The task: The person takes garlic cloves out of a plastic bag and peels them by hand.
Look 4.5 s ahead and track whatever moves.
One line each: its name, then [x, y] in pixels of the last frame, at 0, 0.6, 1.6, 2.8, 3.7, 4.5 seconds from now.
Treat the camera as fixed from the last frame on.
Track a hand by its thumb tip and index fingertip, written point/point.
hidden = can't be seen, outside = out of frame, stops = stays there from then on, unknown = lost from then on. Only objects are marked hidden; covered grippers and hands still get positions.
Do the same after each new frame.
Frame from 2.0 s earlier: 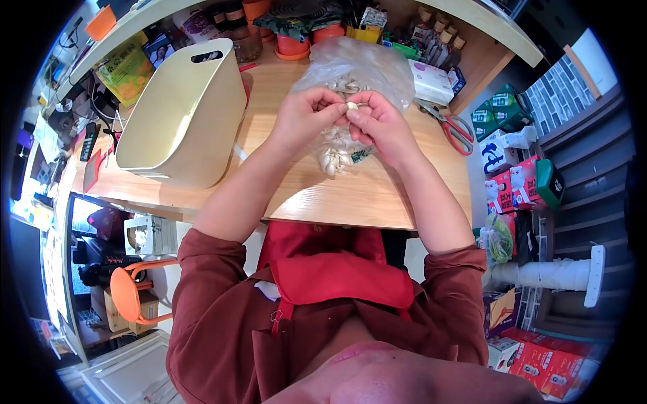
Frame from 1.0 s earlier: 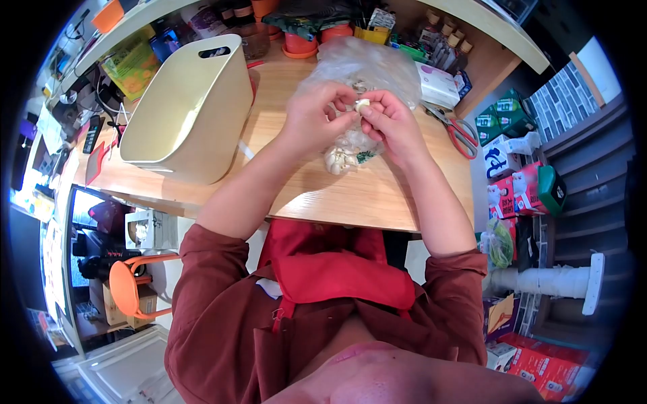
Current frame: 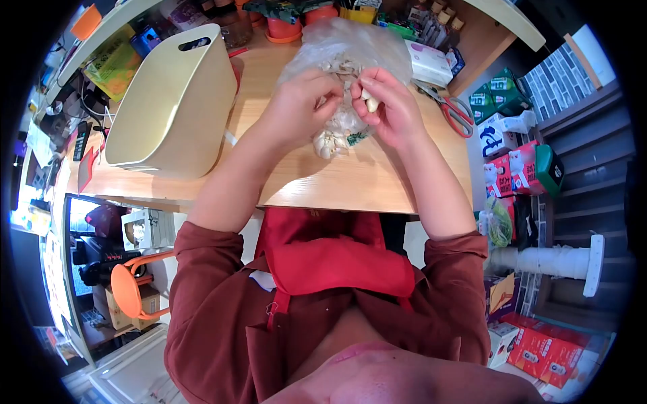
garlic bulb: [330, 143] [335, 140] [337, 104] [322, 88] [327, 142] [327, 142]
garlic clove: [367, 97] [369, 111] hidden [359, 110] [359, 93] [358, 98]
left hand: [337, 106]/[339, 94] [327, 151]/[345, 118] [346, 122]/[343, 88] [345, 100]/[326, 71] [344, 106]/[332, 98] [328, 92]/[327, 90]
right hand: [368, 82]/[361, 78] [359, 91]/[351, 86] [333, 104]/[342, 107] [354, 91]/[341, 91] [348, 94]/[345, 80] [337, 103]/[344, 91]

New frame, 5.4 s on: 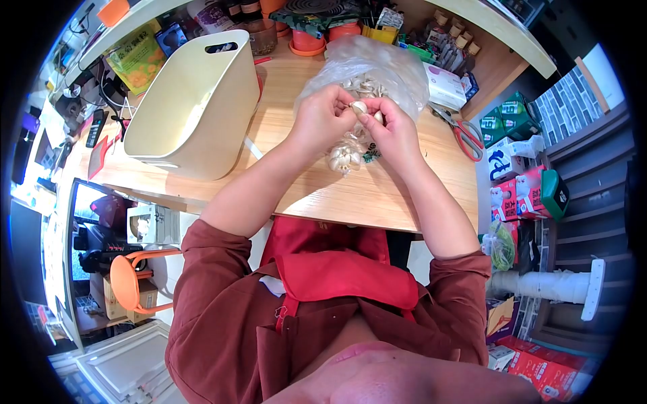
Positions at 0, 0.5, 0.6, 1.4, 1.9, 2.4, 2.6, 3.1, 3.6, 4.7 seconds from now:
left hand: [352, 110]/[351, 104] [355, 110]/[352, 108] [355, 109]/[353, 109] [348, 100]/[344, 96] [349, 101]/[359, 88] [361, 115]/[365, 98] [364, 109]/[363, 97] [359, 112]/[354, 102] [355, 117]/[354, 102] [356, 111]/[355, 107]
right hand: [359, 117]/[362, 106] [361, 117]/[358, 107] [363, 116]/[358, 107] [361, 113]/[356, 104] [370, 109]/[361, 97] [366, 116]/[362, 101] [365, 114]/[363, 100] [364, 122]/[362, 103] stops

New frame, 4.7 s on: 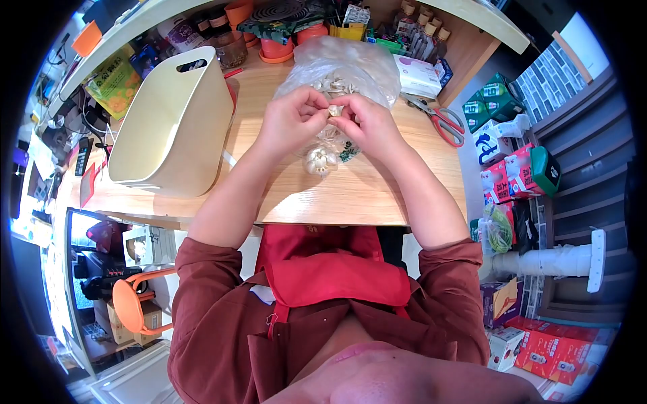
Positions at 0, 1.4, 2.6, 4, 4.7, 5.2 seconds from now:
garlic bulb: [320, 160] [320, 160] [320, 160] hidden hidden [324, 119]
garlic clove: hidden hidden [356, 116] [225, 81] hidden hidden
garlic clove: [335, 110] [331, 111] [337, 110] [212, 75] hidden hidden
left hand: [326, 112]/[324, 108] [327, 115]/[322, 94] [323, 112]/[327, 100] [335, 176]/[335, 154] [326, 161]/[334, 144] [333, 128]/[332, 105]
right hand: [334, 123]/[337, 106] [334, 120]/[329, 105] [333, 120]/[331, 106] [211, 61]/[201, 72] [227, 114]/[219, 98] [337, 115]/[346, 113]

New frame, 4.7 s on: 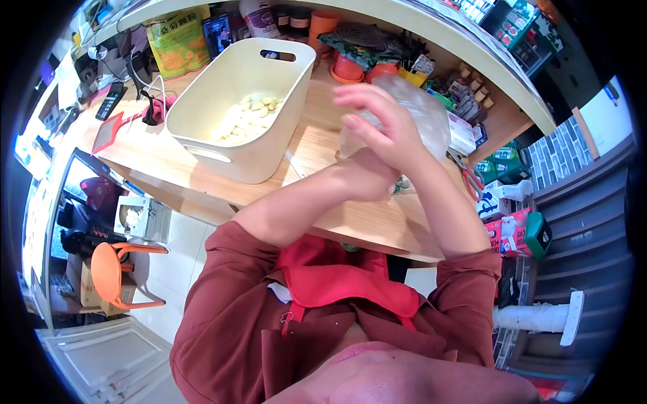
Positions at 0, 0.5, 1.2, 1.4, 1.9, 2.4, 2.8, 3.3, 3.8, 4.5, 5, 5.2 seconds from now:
garlic bulb: hidden [398, 152] [404, 156] [406, 160] [395, 140] [388, 181] [379, 192] [373, 194] stops
left hand: [389, 187]/[398, 175] [403, 162]/[407, 142] [409, 169]/[417, 143] [414, 171]/[422, 145] [408, 148]/[403, 133] [394, 194]/[393, 185] [388, 199]/[394, 187] [404, 141]/[404, 135] [402, 146]/[402, 138] [401, 150]/[399, 146] [397, 152]/[397, 150] [396, 151]/[396, 151]
right hand: [349, 121]/[343, 103] [409, 152]/[414, 152] [410, 154]/[408, 166] [419, 152]/[409, 161] [421, 148]/[410, 141] [428, 149]/[422, 131] [417, 153]/[413, 136] [418, 149]/[418, 138] [412, 153]/[413, 143] [407, 154]/[413, 148] stops

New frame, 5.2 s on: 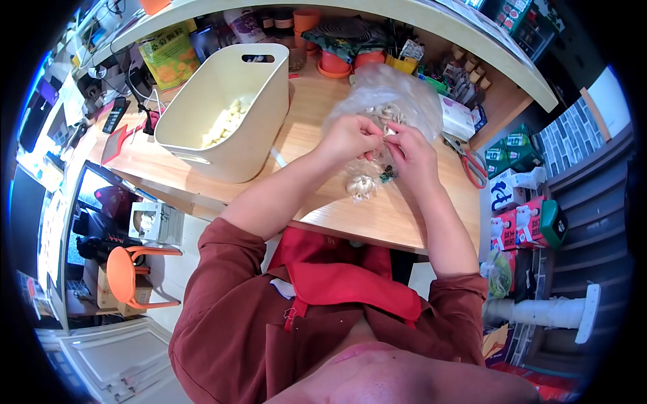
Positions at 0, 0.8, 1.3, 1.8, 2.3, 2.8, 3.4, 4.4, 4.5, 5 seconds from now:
left hand: [379, 139]/[380, 139] [385, 137]/[385, 137] [381, 140]/[381, 139] [382, 136]/[383, 134] [377, 136]/[384, 137] [374, 128]/[376, 126] [386, 134]/[387, 130] stops
right hand: [388, 143]/[392, 138] [391, 141]/[394, 136] [389, 143]/[392, 139] [389, 139]/[395, 128] [402, 130]/[398, 119] [404, 130]/[396, 116] [386, 143]/[392, 116] [384, 146]/[389, 124] stops

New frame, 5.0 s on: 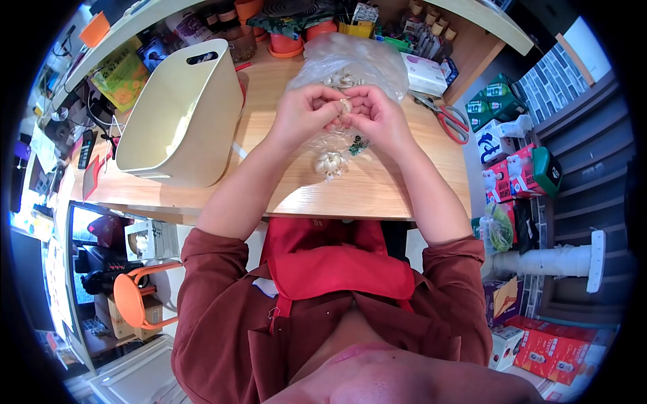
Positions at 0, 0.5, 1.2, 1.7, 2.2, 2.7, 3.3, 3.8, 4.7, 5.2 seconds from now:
left hand: [339, 106]/[343, 102] [342, 108]/[342, 103] [343, 110]/[338, 105] [334, 112]/[333, 108] [341, 108]/[339, 103] [327, 99]/[329, 93] [339, 103]/[338, 97] [337, 109]/[334, 105] [334, 110]/[331, 108] [343, 109]/[334, 108]
right hand: [344, 116]/[346, 95] [344, 116]/[346, 96] [343, 120]/[344, 98] [343, 122]/[341, 101] [344, 117]/[346, 95] [353, 104]/[350, 90] [348, 108]/[347, 92] [342, 115]/[343, 103] stops

